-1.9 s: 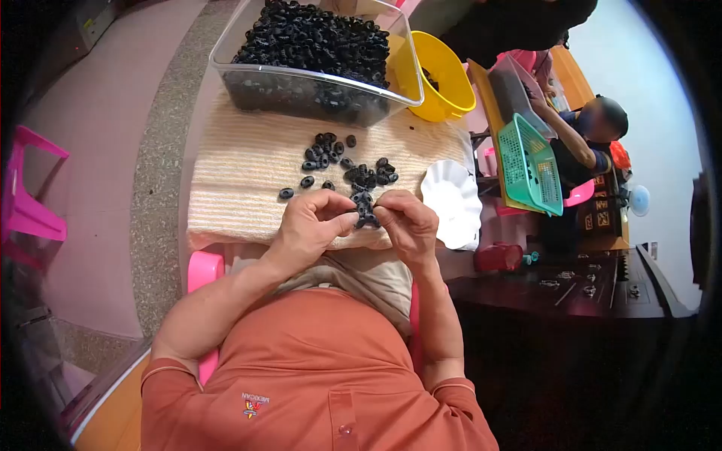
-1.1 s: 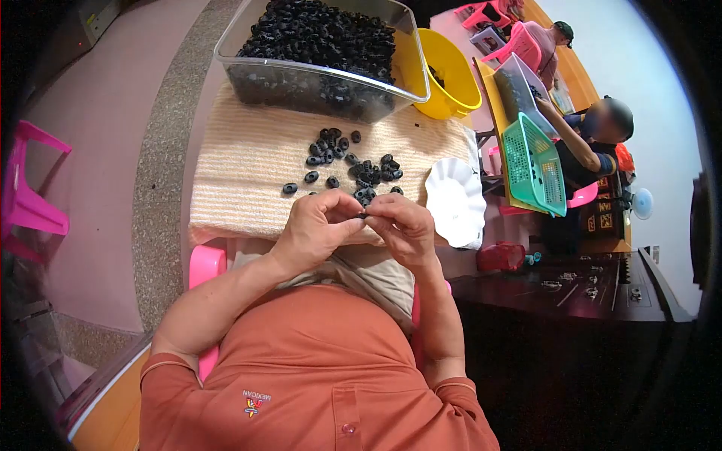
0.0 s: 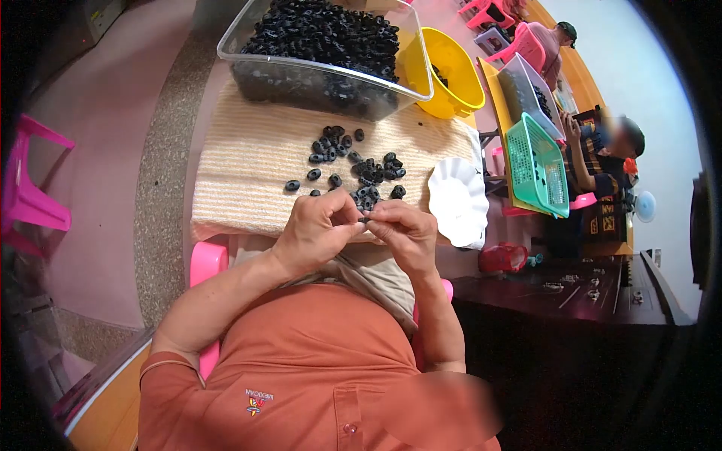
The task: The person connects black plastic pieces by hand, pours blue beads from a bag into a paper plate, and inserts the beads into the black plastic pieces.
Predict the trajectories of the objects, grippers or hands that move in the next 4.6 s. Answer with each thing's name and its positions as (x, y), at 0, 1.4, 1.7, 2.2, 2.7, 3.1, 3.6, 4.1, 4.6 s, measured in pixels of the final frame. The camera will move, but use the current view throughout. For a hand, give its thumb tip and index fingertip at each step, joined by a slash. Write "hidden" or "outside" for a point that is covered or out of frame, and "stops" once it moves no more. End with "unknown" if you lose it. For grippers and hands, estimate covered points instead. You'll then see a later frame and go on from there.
black oval plastic piece: (363, 220) (361, 211) (356, 215) hidden hidden hidden hidden (364, 227) (370, 233)
left hand: (357, 225)/(351, 222) (360, 217)/(350, 211) (360, 218)/(348, 214) (358, 218)/(346, 213) (358, 222)/(347, 217) (359, 223)/(349, 217) (361, 223)/(349, 217) (362, 235)/(353, 229) (366, 239)/(356, 233)
right hand: (369, 228)/(371, 217) (363, 222)/(368, 206) (361, 223)/(363, 207) (354, 222)/(357, 207) (353, 221)/(359, 206) (352, 225)/(360, 210) (353, 228)/(360, 206) (375, 231)/(369, 222) (376, 234)/(374, 225)

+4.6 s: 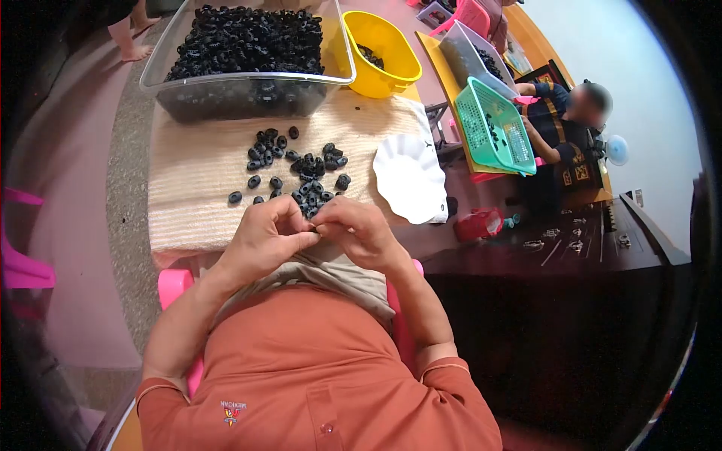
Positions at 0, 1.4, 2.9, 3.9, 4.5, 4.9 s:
black oval plastic piece: hidden hidden (308, 203) (311, 219) stops
left hand: (312, 235)/(300, 231) (294, 206)/(289, 205) (300, 212)/(301, 201) (310, 226)/(314, 212) (311, 229)/(314, 218) (310, 223)/(313, 214)
right hand: (321, 229)/(316, 220) (392, 78)/(397, 70) (315, 215)/(309, 200) (375, 203)/(370, 194) (423, 196)/(417, 193) (396, 191)/(394, 182)

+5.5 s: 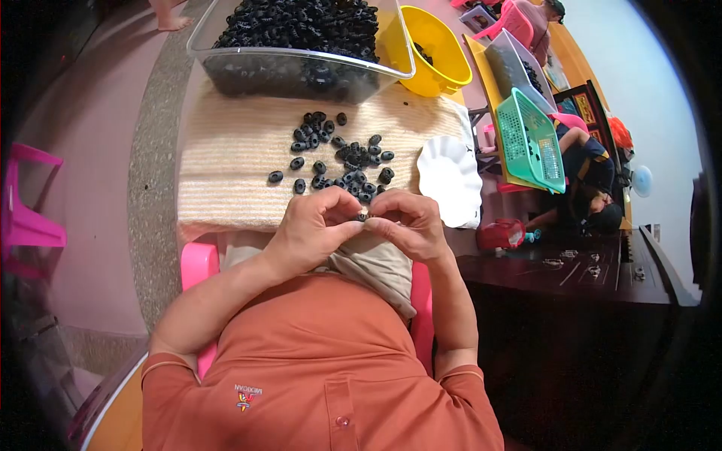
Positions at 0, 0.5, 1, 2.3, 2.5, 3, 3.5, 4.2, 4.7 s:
black oval plastic piece: (360, 218) (358, 217) (355, 211) (357, 212) (357, 212) (358, 212) (358, 212) (352, 201) (329, 172)
left hand: (358, 225)/(356, 213) (353, 222)/(348, 213) (354, 217)/(353, 208) (356, 218)/(354, 208) (355, 217)/(353, 208) (356, 218)/(353, 209) (356, 217)/(353, 208) (350, 208)/(347, 199) (330, 181)/(328, 170)
right hand: (371, 224)/(373, 216) (363, 228)/(359, 214) (342, 163)/(338, 150) (328, 152)/(316, 137) (329, 155)/(319, 142) (327, 140)/(327, 128) (333, 153)/(331, 144) (349, 137)/(348, 129) (375, 209)/(378, 187)

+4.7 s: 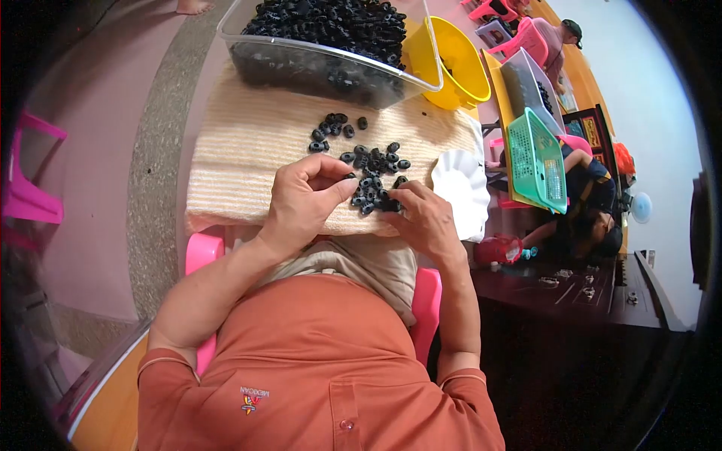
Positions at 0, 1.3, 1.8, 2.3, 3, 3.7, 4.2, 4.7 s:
black oval plastic piece: (351, 176) (337, 158) (339, 163) (341, 163) (343, 165) stops
left hand: (351, 185)/(349, 174) (340, 164)/(335, 159) (341, 169)/(338, 158) (342, 170)/(338, 160) (343, 173)/(339, 163) stops
right hand: (388, 216)/(394, 194) (373, 207)/(372, 194) (380, 197)/(381, 182) (383, 186)/(378, 166) (366, 180)/(373, 170) (391, 167)/(390, 162) (419, 170)/(418, 158) (409, 178)/(410, 168)

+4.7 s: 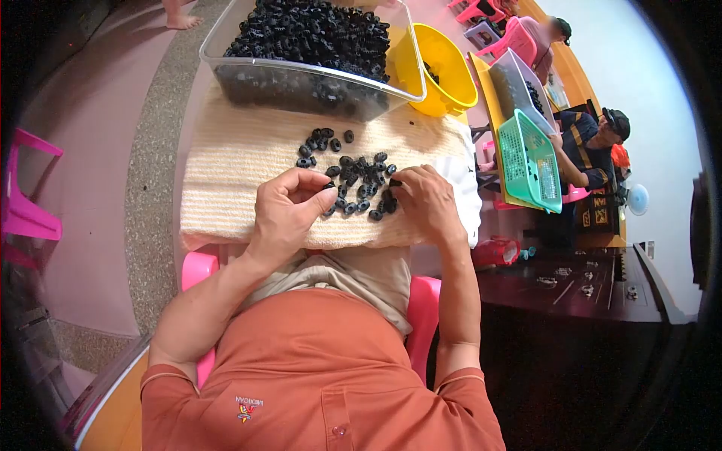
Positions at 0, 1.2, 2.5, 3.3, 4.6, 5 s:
black oval plastic piece: (331, 185) (337, 194) hidden (340, 196) (347, 203) (351, 209)
right hand: (398, 189)/(397, 179) (347, 83)/(333, 77) (345, 63)/(340, 56) (388, 86)/(388, 70) (363, 207)/(362, 196) (358, 212)/(360, 203)

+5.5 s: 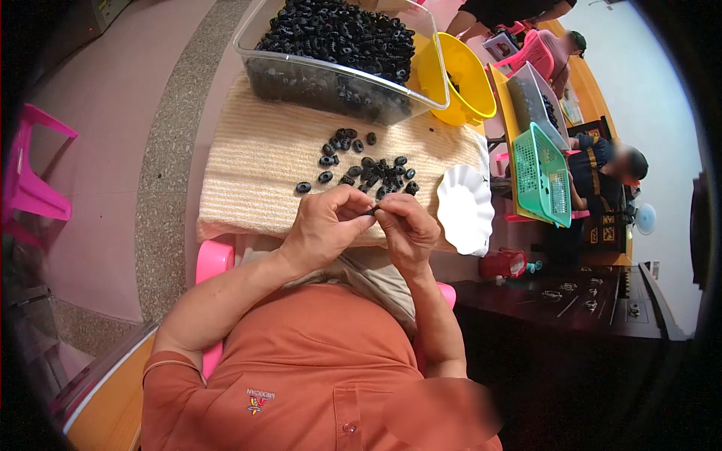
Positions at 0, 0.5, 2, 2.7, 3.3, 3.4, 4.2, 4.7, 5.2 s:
black oval plastic piece: (371, 212) (370, 218) (369, 224) (372, 224) (371, 223) (374, 227) (381, 241) (379, 235) (378, 233)
left hand: (369, 219)/(367, 206) (367, 223)/(362, 215) (364, 230)/(355, 222) (372, 228)/(358, 222) (371, 231)/(361, 225) (373, 234)/(364, 228) (376, 245)/(367, 238) (373, 240)/(365, 232) (375, 236)/(364, 228)
right hand: (375, 214)/(382, 206) (376, 223)/(381, 216) (370, 234)/(375, 216) (367, 231)/(377, 213) (374, 236)/(376, 218) (379, 234)/(378, 221) (391, 239)/(388, 236) (387, 234)/(388, 226) (370, 247)/(382, 228)

